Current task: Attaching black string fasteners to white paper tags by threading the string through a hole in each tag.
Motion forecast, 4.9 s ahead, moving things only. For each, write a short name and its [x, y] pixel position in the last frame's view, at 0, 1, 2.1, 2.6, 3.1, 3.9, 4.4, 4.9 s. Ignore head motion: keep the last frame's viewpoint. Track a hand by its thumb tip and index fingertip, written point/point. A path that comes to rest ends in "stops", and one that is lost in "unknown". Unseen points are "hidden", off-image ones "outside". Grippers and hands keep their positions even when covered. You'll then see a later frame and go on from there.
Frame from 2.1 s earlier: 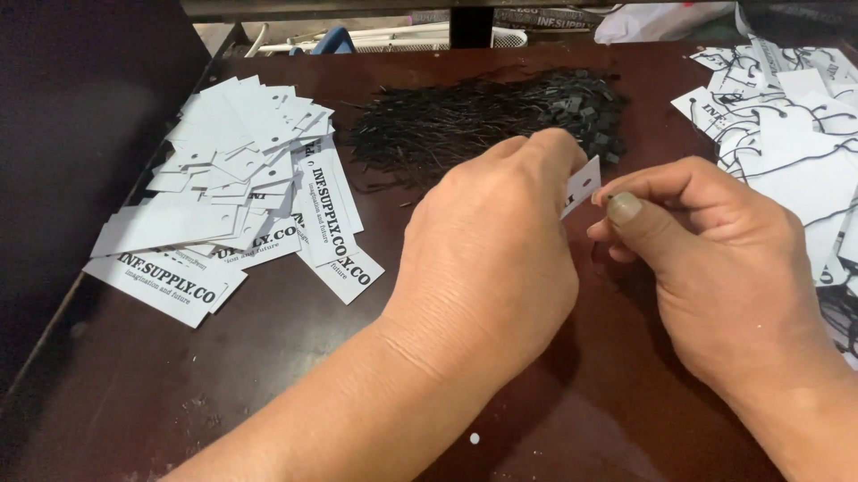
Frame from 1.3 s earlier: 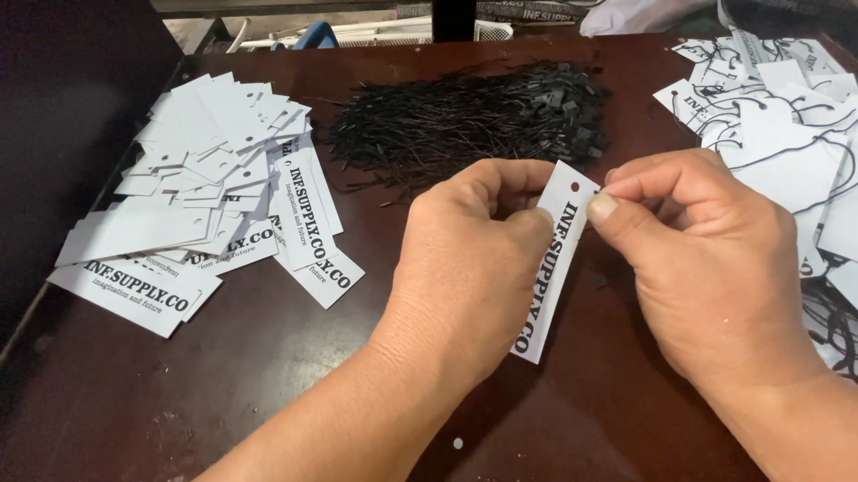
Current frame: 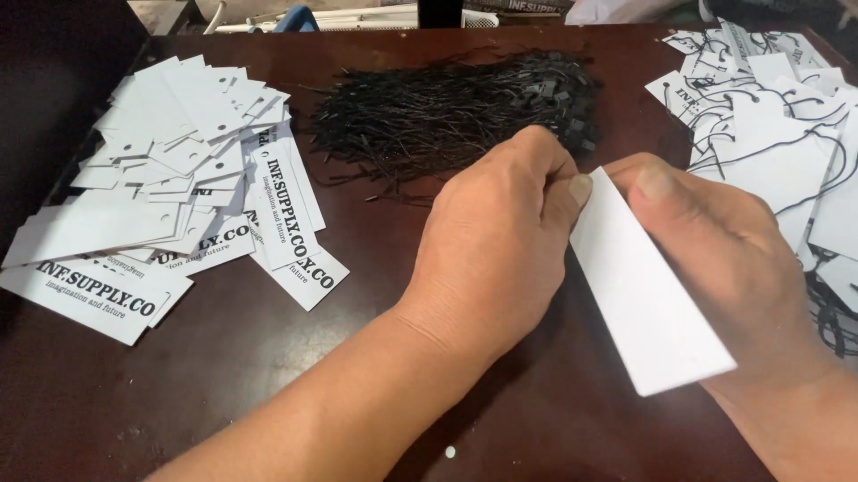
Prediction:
white paper tag: [649, 284] [587, 263] [811, 170] outside [791, 191] stops
black string fastener: hidden [562, 161] [718, 167] [813, 195] [781, 213] stops
left hand: [575, 182]/[556, 206] [494, 137]/[513, 165] [556, 212]/[536, 241] [594, 274]/[567, 279] [502, 175]/[495, 193] [427, 162]/[430, 172] [389, 165]/[408, 174] [432, 187]/[436, 191]
right hand: [646, 167]/[577, 214] [601, 201]/[581, 212] [789, 181]/[802, 155] outside outside [524, 213]/[501, 178] [519, 215]/[495, 174] [513, 193]/[513, 201]

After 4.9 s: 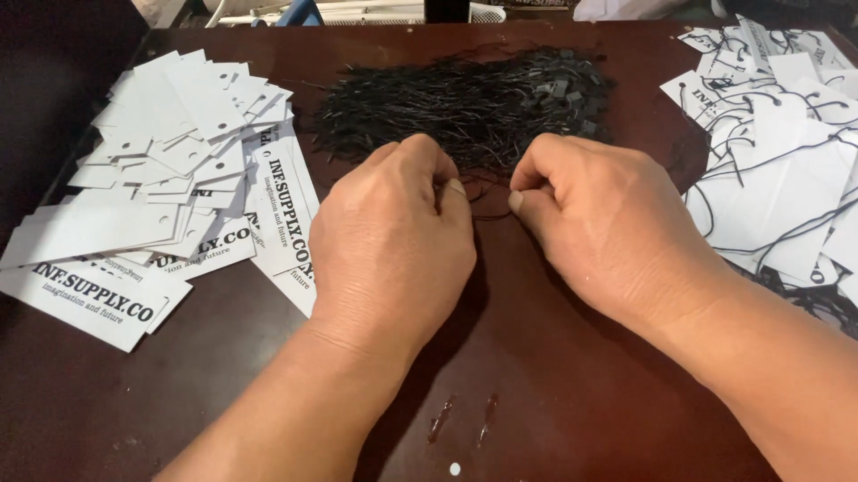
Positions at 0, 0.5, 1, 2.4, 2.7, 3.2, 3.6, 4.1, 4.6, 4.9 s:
black string fastener: [489, 194] [517, 186] [514, 187] [539, 179] [546, 183] [574, 152] [604, 213] [629, 172] [624, 197] [621, 166]
left hand: [440, 191]/[444, 195] [454, 196]/[458, 200] [465, 204]/[469, 210] [529, 223]/[517, 232] [545, 260]/[512, 250] [495, 213]/[492, 219] [569, 240]/[600, 182] [525, 188]/[514, 195] [575, 216]/[569, 217] [489, 172]/[494, 181]
right hand: [524, 197]/[523, 206] [578, 169]/[568, 184] [552, 166]/[545, 181] [550, 178]/[551, 177] [583, 159]/[573, 155] [655, 171]/[643, 154] [624, 228]/[634, 205] [725, 180]/[724, 153] [710, 179]/[716, 160] [777, 161]/[797, 142]

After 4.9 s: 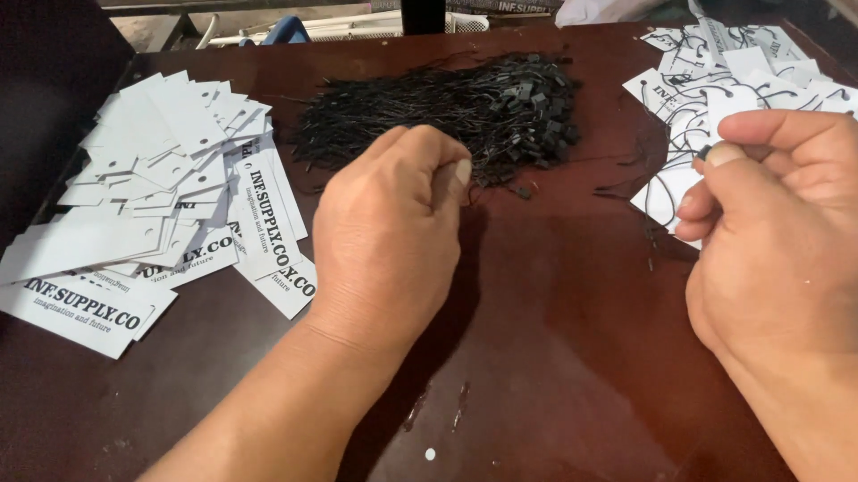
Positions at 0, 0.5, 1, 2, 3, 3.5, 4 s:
black string fastener: [576, 161] [545, 168] [537, 236] [512, 214] [502, 259] stops
white paper tag: hidden hidden hidden hidden hidden [155, 90] [275, 102]
left hand: [453, 172]/[458, 180] [395, 160]/[400, 172] [458, 169]/[454, 179] [495, 201]/[495, 190] [249, 102]/[177, 91] [177, 127]/[139, 135] [239, 128]/[270, 103]
right hand: [723, 149]/[739, 130] [714, 161]/[724, 139] [654, 173]/[648, 154] [529, 211]/[524, 215] [521, 221]/[526, 239] stops

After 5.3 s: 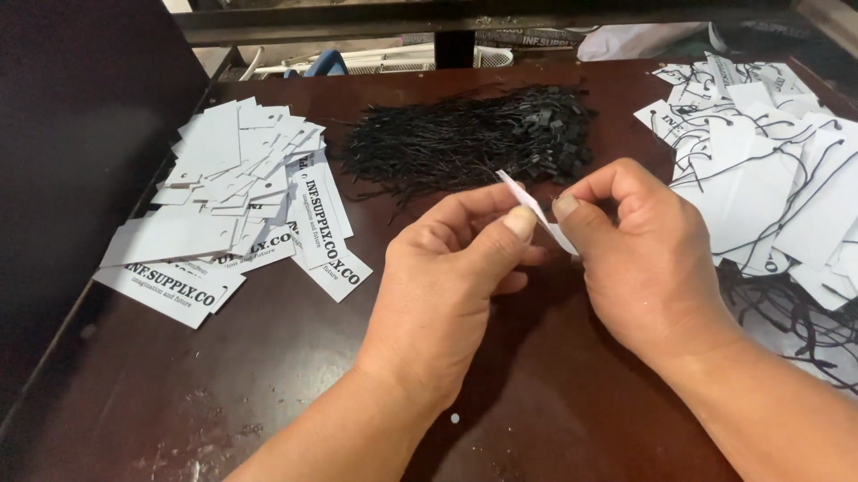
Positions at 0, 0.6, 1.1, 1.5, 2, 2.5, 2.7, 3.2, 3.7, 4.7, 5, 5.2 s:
black string fastener: [566, 244] [572, 257] [533, 265] [541, 284] [535, 291] [564, 329] [564, 346] [561, 192] [602, 171] [609, 164] [631, 153] [634, 146]
white paper tag: [536, 214] [534, 212] [534, 229] [544, 253] [535, 255] [572, 264] [566, 271] [575, 237] [616, 227] [610, 210] [628, 191] [632, 183]
left hand: [529, 221]/[532, 200] [511, 165]/[506, 170] [536, 188]/[559, 179] [560, 211]/[566, 197] [539, 211]/[562, 217] [551, 198]/[541, 219] [536, 207]/[535, 227] [505, 202]/[512, 217] [491, 190]/[496, 214] [562, 210]/[551, 209] [554, 253]/[531, 257] [541, 255]/[524, 271]
right hand: [570, 206]/[571, 220] [585, 186]/[582, 201] [568, 197]/[571, 211] [566, 206]/[568, 226] [554, 219]/[552, 236] [583, 201]/[565, 231] [556, 228]/[553, 240] [598, 199]/[594, 199] [646, 173]/[654, 163] [618, 208]/[631, 161] [635, 195]/[642, 161] [633, 197]/[639, 163]

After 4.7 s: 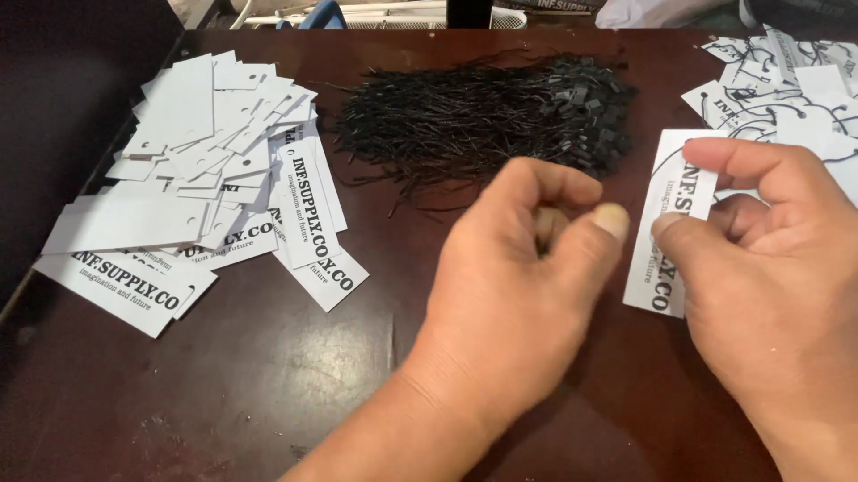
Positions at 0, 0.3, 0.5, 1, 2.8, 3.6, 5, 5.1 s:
black string fastener: [664, 161] [695, 150] [700, 141] [693, 121] [825, 149] stops
white paper tag: [668, 222] [696, 201] [700, 191] [726, 167] outside stops
black string fastener: hidden hidden hidden hidden [515, 197] [515, 197] [601, 194] [603, 193]
left hand: [608, 220]/[591, 216] [585, 264]/[556, 267] [569, 265]/[547, 283] [567, 251]/[544, 280] [605, 261]/[606, 271] [445, 176]/[454, 187] [590, 206]/[566, 226] [588, 207]/[568, 223]
right hand: [666, 214]/[688, 158] [689, 201]/[703, 159] [686, 203]/[698, 161] [695, 221]/[706, 149] unknown

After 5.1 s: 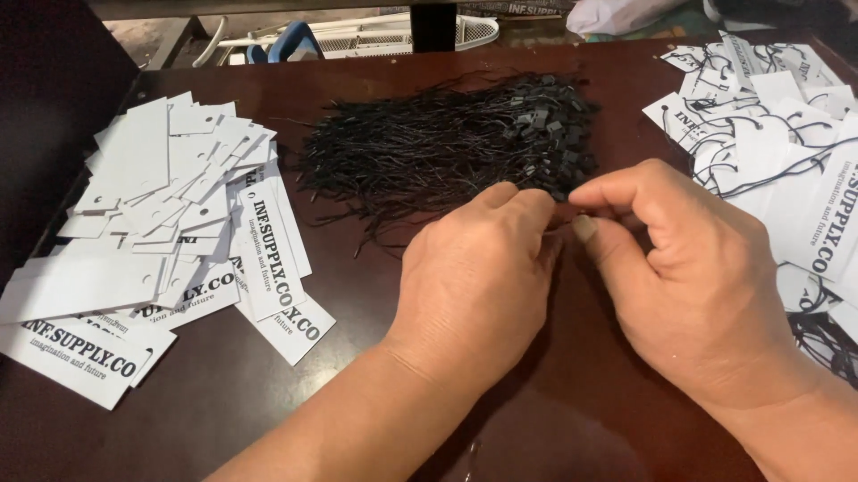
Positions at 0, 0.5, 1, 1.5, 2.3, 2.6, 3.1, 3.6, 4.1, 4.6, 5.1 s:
black string fastener: [563, 222] [551, 202] [537, 242] [558, 251] [536, 197] [532, 295] [544, 263] [529, 272] [524, 289] stops
white paper tag: [131, 151] [131, 151] [131, 151] [131, 151] [131, 151] [131, 151] [131, 151] [131, 151] [131, 151] [135, 148] [155, 149]
left hand: [551, 235]/[533, 251] [464, 196]/[472, 198] [523, 237]/[502, 261] [542, 241]/[536, 247] [444, 197]/[453, 198] [497, 220]/[495, 210] [552, 239]/[551, 157] [514, 215]/[522, 189] [262, 153]/[265, 148] [148, 172]/[117, 183] [166, 181]/[122, 186]
right hand: [592, 222]/[586, 206] [640, 216]/[606, 210] [541, 256]/[549, 255] [543, 264]/[540, 258] [626, 208]/[612, 232] [617, 213]/[616, 198] [544, 280]/[538, 281] [543, 266]/[553, 278] [550, 263]/[555, 287] stops

